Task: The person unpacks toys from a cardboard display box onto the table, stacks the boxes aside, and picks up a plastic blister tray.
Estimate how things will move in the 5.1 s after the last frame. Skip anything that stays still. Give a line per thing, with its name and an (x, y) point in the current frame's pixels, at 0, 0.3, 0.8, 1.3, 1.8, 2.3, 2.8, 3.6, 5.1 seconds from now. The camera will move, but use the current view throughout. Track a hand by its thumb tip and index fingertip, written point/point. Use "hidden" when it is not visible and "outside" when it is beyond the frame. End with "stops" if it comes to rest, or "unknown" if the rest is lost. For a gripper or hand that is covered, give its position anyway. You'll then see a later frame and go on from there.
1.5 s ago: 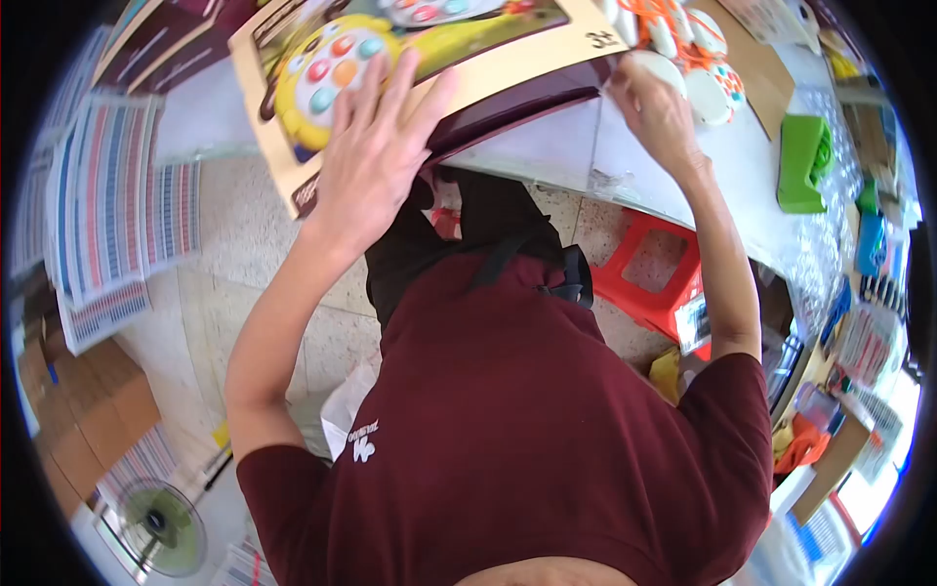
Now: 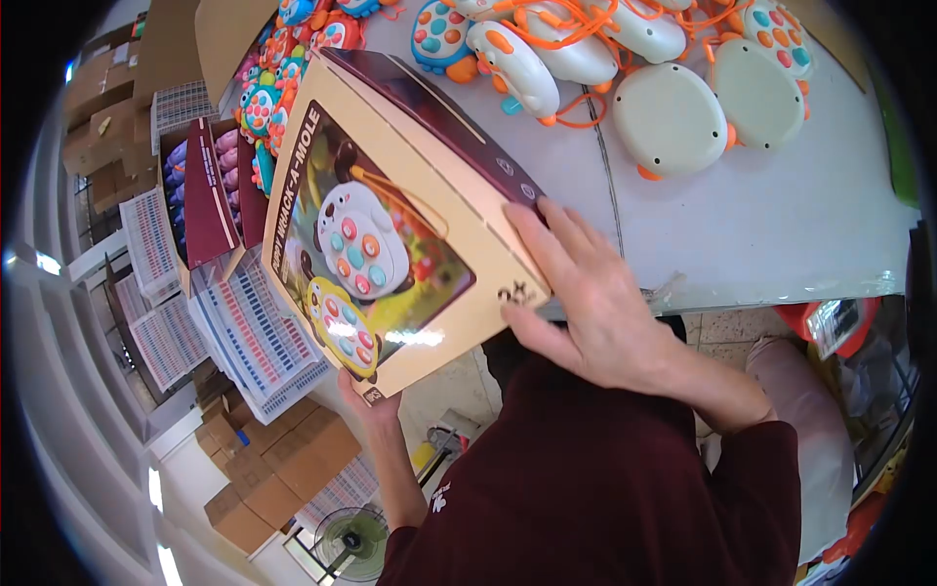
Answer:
maroon and cream toy display box: (392, 227) (392, 231) (382, 227) (380, 226) (363, 252) (350, 282) (339, 294) (346, 291) (351, 283)
left hand: (337, 370)/(355, 337) (334, 369)/(350, 337) (324, 356)/(338, 333) (320, 359)/(338, 338) (323, 349)/(341, 328) (324, 347)/(342, 324) (323, 350)/(340, 324) (322, 348)/(329, 322) (345, 395)/(353, 345)
right hand: (517, 304)/(530, 199) (509, 315)/(529, 203) (518, 305)/(507, 212) (514, 303)/(499, 208) (501, 299)/(489, 208) (459, 293)/(442, 209) (435, 285)/(412, 205) (448, 273)/(437, 209) (416, 202)/(474, 155)

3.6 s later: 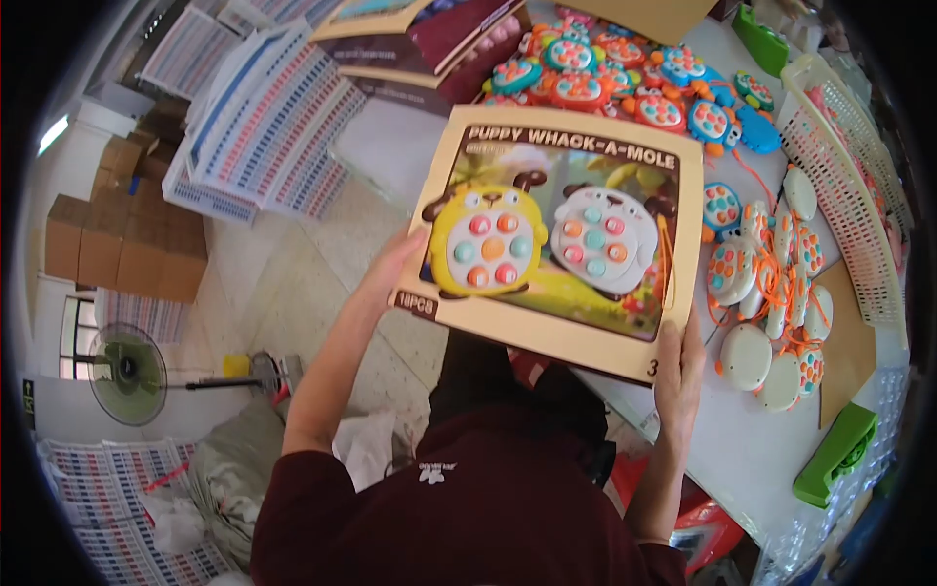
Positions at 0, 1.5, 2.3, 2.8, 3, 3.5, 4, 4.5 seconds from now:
maroon and cream toy display box: (549, 237) (517, 227) (531, 227) (524, 227) (521, 226) (523, 228) (530, 231) (535, 236)
left hand: (425, 230)/(439, 218) (393, 282)/(418, 253) (412, 255)/(427, 220) stops
right hand: (670, 323)/(680, 288) (687, 278)/(698, 285) (690, 278)/(712, 294) (685, 277)/(674, 302) (682, 273)/(669, 301) (679, 274)/(672, 296) (684, 279)/(671, 296) (687, 280)/(681, 295)

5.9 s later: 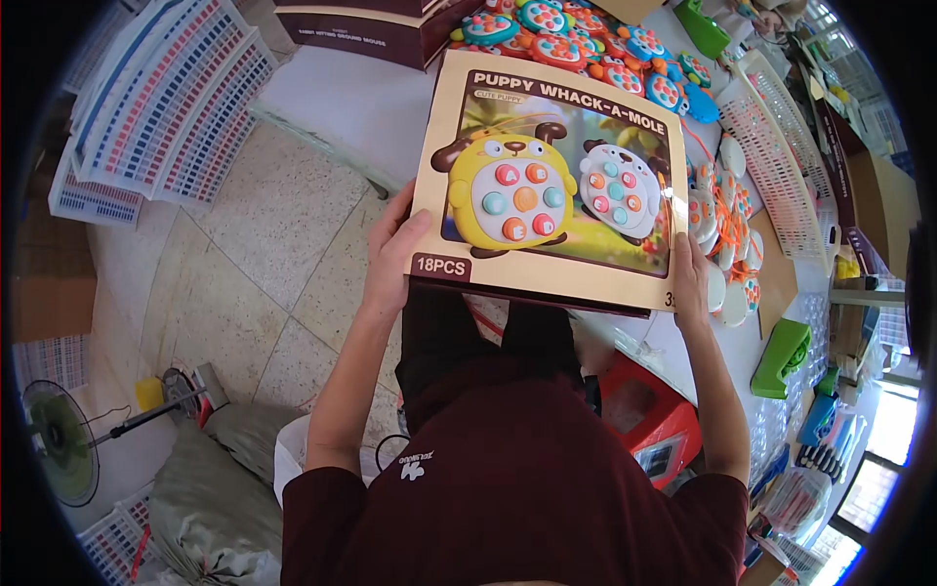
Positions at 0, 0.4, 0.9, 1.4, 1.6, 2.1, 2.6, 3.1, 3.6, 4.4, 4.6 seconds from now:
maroon and cream toy display box: (549, 183) (547, 186) (548, 183) (549, 184) (551, 191) (555, 208) stops
left hand: (425, 211)/(425, 180) (403, 210)/(418, 189) (399, 217)/(415, 189) (400, 220)/(418, 184) (395, 220)/(416, 184) (388, 221)/(408, 186) (389, 222)/(404, 185) (382, 228)/(406, 196) (392, 229)/(412, 197) stops
right hand: (682, 233)/(666, 230) (682, 236)/(666, 232) (673, 267)/(673, 245) (685, 268)/(681, 245) (693, 271)/(690, 246) (710, 275)/(701, 246) (741, 275)/(708, 246) (734, 287)/(712, 266) (721, 282)/(704, 256) (723, 232)/(718, 206) (695, 301)/(709, 268)

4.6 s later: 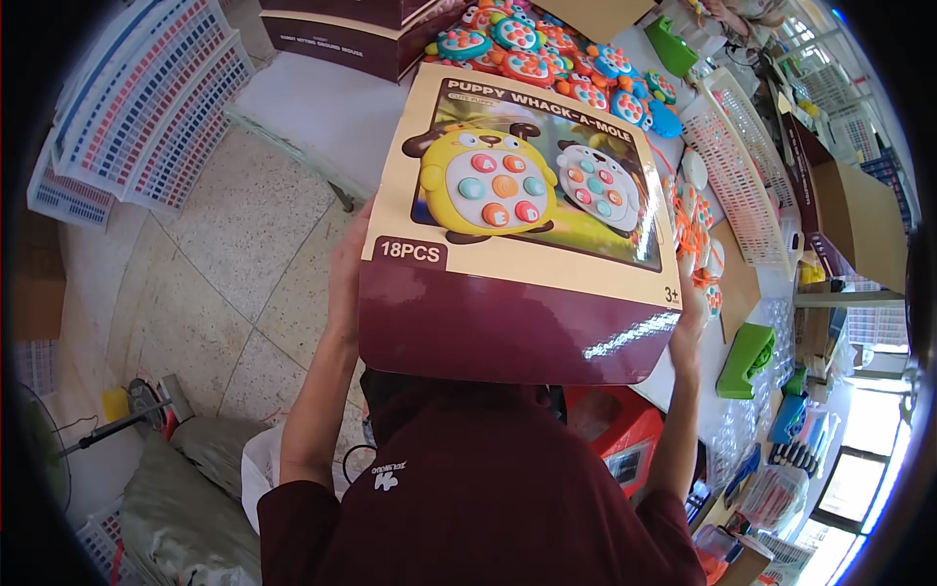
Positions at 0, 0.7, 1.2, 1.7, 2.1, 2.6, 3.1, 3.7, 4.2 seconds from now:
maroon and cream toy display box: (527, 212) (536, 211) (512, 202) (517, 184) stops
brown cardboard divider sheet: hidden hidden (510, 182) (510, 182) (510, 182) (521, 178) (683, 182) (747, 278) (733, 288)
left hand: (366, 219)/(385, 199) (362, 238)/(391, 221) (388, 236)/(393, 210) (403, 240)/(402, 205) (404, 232)/(395, 196) (399, 203)/(394, 176) (421, 186)/(419, 158) (390, 202)/(381, 187) (394, 208)/(382, 187)
right hand: (662, 297)/(674, 265) (681, 288)/(704, 251) (736, 205)/(753, 171) (778, 54)/(774, 54) (791, 50)/(768, 42) (635, 200)/(626, 198) (726, 273)/(717, 260) (724, 333)/(718, 327) (707, 332)/(701, 334)

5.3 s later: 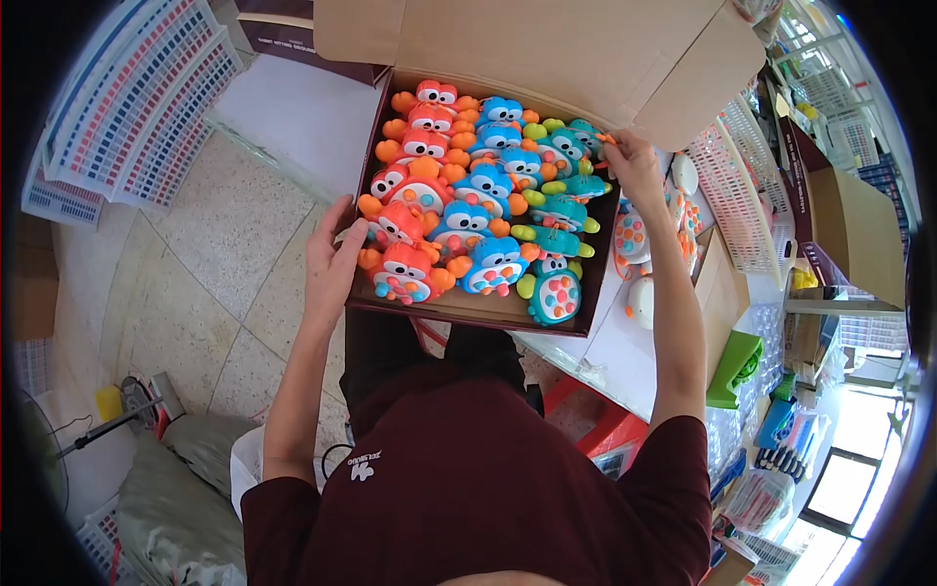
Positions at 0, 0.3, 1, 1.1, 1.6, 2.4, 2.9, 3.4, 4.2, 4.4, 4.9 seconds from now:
bunch of three teal toys: (571, 155) (570, 157) (568, 157) (573, 159) (645, 148) (681, 164) (655, 157) stops
pair of teal toys: (556, 229) (556, 229) (556, 229) (556, 229) (556, 229) (563, 236) (559, 230) (584, 184) (706, 213) stops
right hand: (608, 143)/(607, 143) (583, 158)/(606, 176) (601, 138)/(593, 154) (609, 135)/(601, 150) (714, 133)/(702, 142) (718, 156)/(710, 159) (689, 160)/(684, 161) (713, 179)/(708, 170) (598, 202)/(616, 142) (558, 206)/(571, 129) (519, 183)/(517, 143)

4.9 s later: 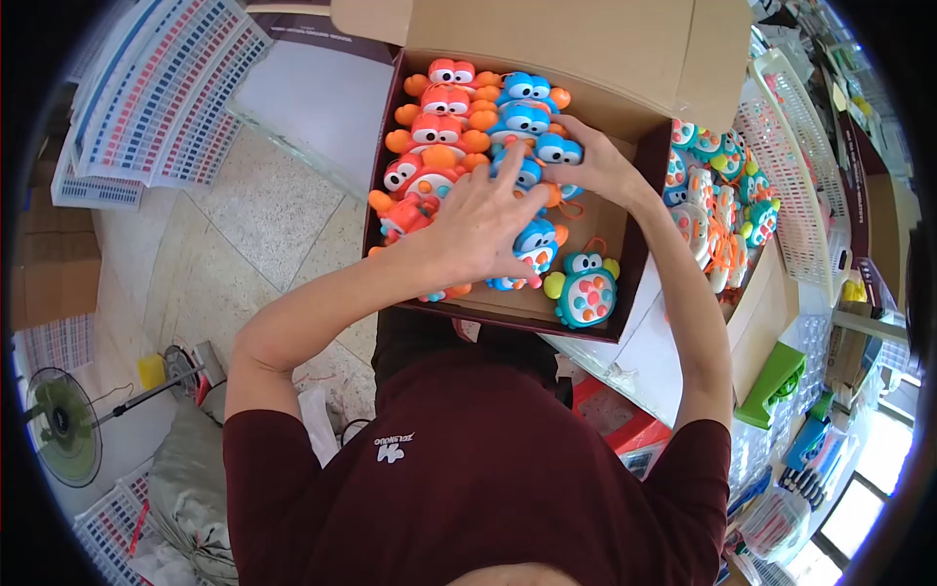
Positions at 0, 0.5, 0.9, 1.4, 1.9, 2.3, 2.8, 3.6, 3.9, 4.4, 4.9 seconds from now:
blue toy with orange lanyard: (558, 157) (569, 174) (722, 168) (734, 177) (734, 177) (734, 177) (734, 177) (734, 177) hidden hidden hidden
bunch of orange and blue toys: (466, 217) (466, 217) (466, 217) (466, 217) (468, 219) (472, 214) (478, 215) (521, 202) (746, 193) (751, 182) (732, 186)
left hand: (522, 260)/(535, 201) (537, 248)/(552, 189) (542, 233)/(553, 174) (504, 216)/(506, 149) (427, 266)/(388, 193) (455, 277)/(414, 190) (474, 253)/(415, 174) (521, 242)/(456, 145) (751, 221)/(720, 104) (751, 207)/(752, 149) (459, 136)/(474, 58)
right hand: (547, 173)/(548, 125) (556, 154)/(563, 132) (739, 143)/(747, 135) (571, 185)/(592, 126) (528, 197)/(546, 164) (529, 202)/(532, 182) (525, 186)/(522, 183) (535, 221)/(536, 206) (759, 208)/(747, 189) (787, 185)/(774, 176) (565, 141)/(573, 82)

